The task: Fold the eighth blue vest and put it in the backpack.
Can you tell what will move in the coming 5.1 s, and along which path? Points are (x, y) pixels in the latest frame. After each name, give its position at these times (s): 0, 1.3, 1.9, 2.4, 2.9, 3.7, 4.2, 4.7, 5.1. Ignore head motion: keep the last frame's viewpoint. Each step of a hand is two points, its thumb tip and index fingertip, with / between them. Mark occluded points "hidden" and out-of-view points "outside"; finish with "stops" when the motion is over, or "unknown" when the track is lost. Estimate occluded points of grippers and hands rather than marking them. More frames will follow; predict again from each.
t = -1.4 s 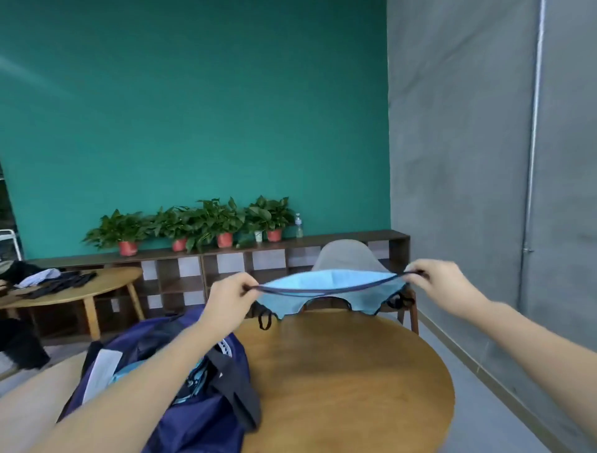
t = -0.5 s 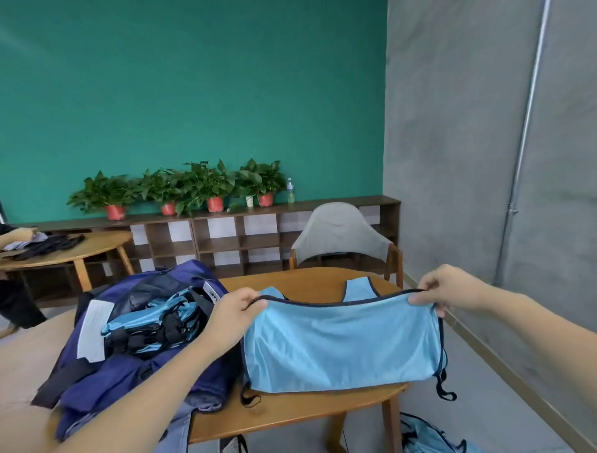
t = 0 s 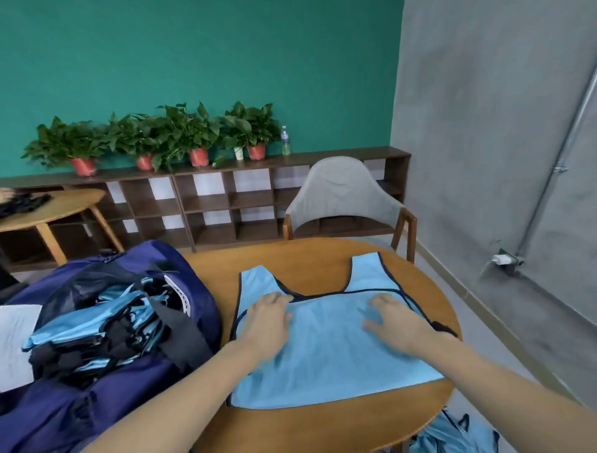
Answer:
light blue vest with black trim: (331, 344) (335, 363) (321, 354) (320, 354) (333, 361) (348, 370) (348, 368) (347, 365) (339, 345)
left hand: (286, 310)/(290, 297) (258, 287)/(252, 280) (254, 285)/(249, 271) (248, 287)/(255, 271) (257, 291)/(263, 289) (264, 325)/(269, 311) (258, 327)/(259, 325) (260, 315)/(264, 317) (260, 292)/(256, 287)
right hand: (363, 320)/(370, 300) (274, 288)/(285, 289) (276, 288)/(274, 281) (280, 273)/(277, 268) (293, 289)/(291, 290) (407, 319)/(411, 315) (414, 319)/(419, 305) (419, 301)/(416, 304) (397, 291)/(410, 298)

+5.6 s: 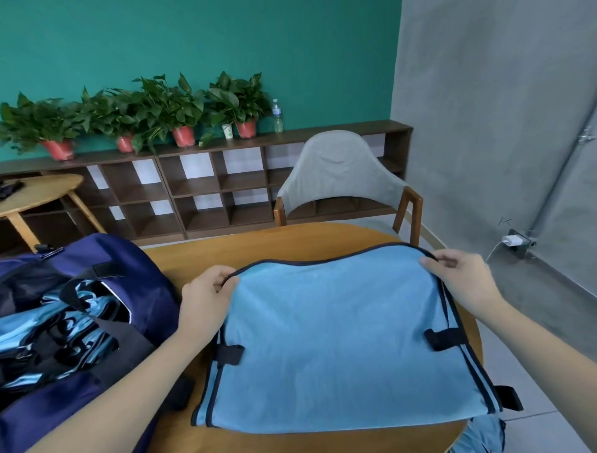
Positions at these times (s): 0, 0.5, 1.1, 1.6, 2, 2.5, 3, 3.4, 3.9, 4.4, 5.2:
light blue vest with black trim: (338, 341) (333, 334) (337, 336) (335, 333) (322, 349) (308, 344) (308, 356) (313, 397) outside (321, 408) (316, 379)
left hand: (235, 276)/(239, 276) (294, 330)/(292, 307) (253, 348)/(235, 322) (301, 357)/(271, 330) (255, 281)/(248, 261) (279, 304)/(266, 278) outside/(260, 423) outside outside (232, 386)/(231, 375) (237, 340)/(237, 329)
right hand: (422, 259)/(423, 260) (361, 325)/(359, 308) (404, 332)/(424, 303) (372, 337)/(378, 302) (354, 314)/(372, 314) (325, 349)/(336, 318) outside/(396, 406) outside/(418, 448) outside (379, 351)/(379, 345) (365, 313)/(378, 325)

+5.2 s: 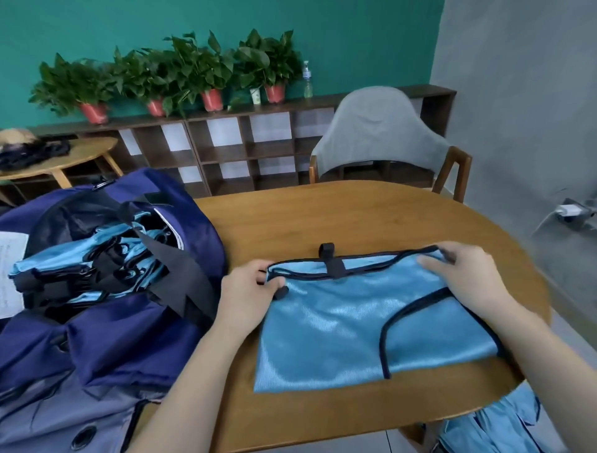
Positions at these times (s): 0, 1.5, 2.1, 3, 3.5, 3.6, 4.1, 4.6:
light blue vest with black trim: (364, 318) (357, 325) (357, 319) (354, 289) (364, 310) (369, 323) (391, 369) (366, 310)
left hand: (283, 277)/(283, 266) (259, 247)/(256, 236) (335, 288)/(314, 266) (316, 295)/(307, 268) (385, 443)/(361, 367) (374, 449)/(360, 391) (331, 405)/(329, 384) (310, 267)/(312, 261)
right hand: (417, 257)/(433, 268) (373, 289)/(376, 283) (363, 296)/(358, 264) (403, 295)/(409, 278) (424, 419)/(413, 352) (430, 450)/(420, 373) (480, 396)/(470, 393) (399, 258)/(399, 263)

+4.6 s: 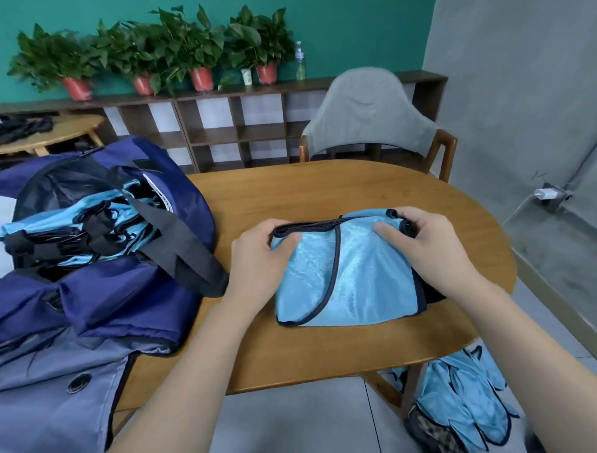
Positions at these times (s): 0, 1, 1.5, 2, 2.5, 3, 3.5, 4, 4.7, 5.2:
light blue vest with black trim: (347, 271) (336, 275) (340, 270) (339, 270) (337, 271) (339, 298) (353, 322) (346, 302) (345, 296) (349, 305)
left hand: (296, 232)/(298, 226) (306, 261)/(311, 255) (309, 299)/(306, 288) (331, 314)/(324, 295) (285, 307)/(303, 304) (321, 389)/(307, 343) (317, 325)/(315, 323) (313, 271)/(312, 263) (330, 272)/(311, 305) (351, 308)/(336, 295)
right hand: (379, 222)/(379, 227) (344, 270)/(355, 276) (380, 275)/(380, 260) (358, 303)/(355, 298) (372, 322)/(362, 307) (371, 383)/(368, 341) (413, 322)/(408, 328) (370, 266)/(374, 272) (361, 278)/(382, 266) (362, 308)/(378, 308)

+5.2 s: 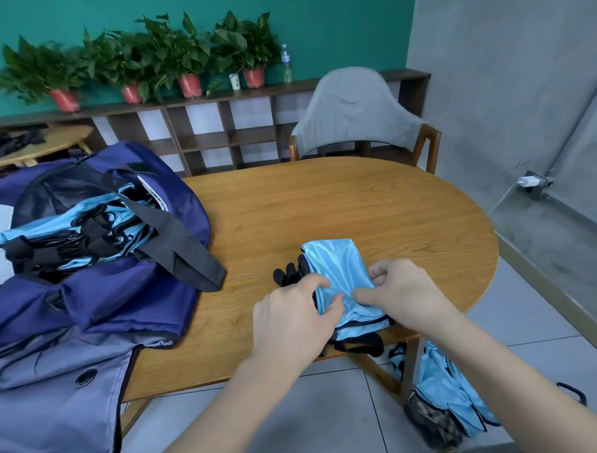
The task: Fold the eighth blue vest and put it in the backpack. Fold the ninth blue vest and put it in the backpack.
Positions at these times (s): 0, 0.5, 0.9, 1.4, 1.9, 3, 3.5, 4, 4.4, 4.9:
light blue vest with black trim: (341, 290) (347, 301) (330, 287) (251, 298) (71, 232) (100, 213) (107, 207) (107, 207) (107, 207) hidden
navy purple backpack: (93, 252) (93, 252) (93, 252) (93, 252) (93, 252) (93, 252) (69, 245) (61, 237) (95, 241) (95, 241)
left hand: (343, 292)/(329, 282) (329, 288)/(332, 275) (304, 284)/(316, 275) (223, 309)/(223, 285) (9, 261)/outside (60, 218)/(75, 210) (24, 185)/(9, 173) (15, 178)/outside (34, 217)/(13, 176) (232, 275)/(226, 231)
right hand: (354, 293)/(370, 292) (359, 290)/(347, 271) (366, 267)/(372, 264) (278, 333)/(266, 312) (72, 241)/(60, 215) (76, 208)/(109, 192) (61, 151)/(103, 160) (54, 149)/(86, 136) (90, 210)/(119, 174) (264, 287)/(273, 256)

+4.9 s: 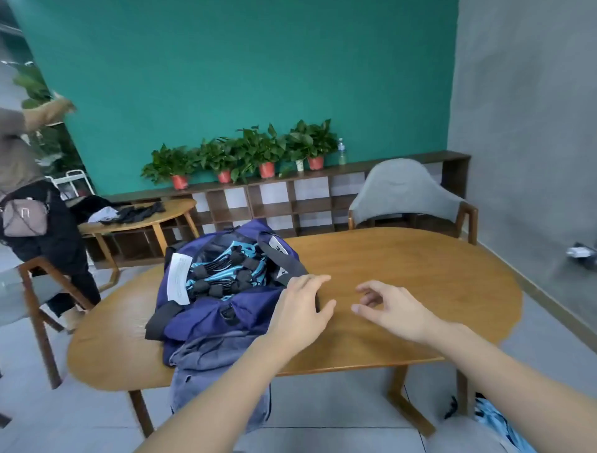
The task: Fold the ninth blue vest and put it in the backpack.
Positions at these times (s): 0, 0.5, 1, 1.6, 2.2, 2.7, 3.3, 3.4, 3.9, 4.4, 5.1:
light blue vest with black trim: (499, 425) (499, 425) (499, 425) (526, 431) (529, 429) (561, 417) (580, 296) (571, 255) (420, 178) (388, 230) (390, 237)
left hand: (334, 299)/(330, 274) (538, 398)/(530, 375) (566, 448)/(558, 430) (511, 445)/(503, 425) (510, 428)/(508, 425) (573, 353)/(576, 349) (585, 131)/(596, 121) (546, 77)/(562, 65) (365, 34)/(358, 19) (331, 142)/(330, 132) (316, 138)/(317, 141)
right hand: (352, 307)/(354, 292) (542, 415)/(543, 414) outside outside outside (567, 417)/(573, 412) outside outside (527, 53)/(532, 54) (454, 117)/(455, 127) (468, 142)/(481, 146)

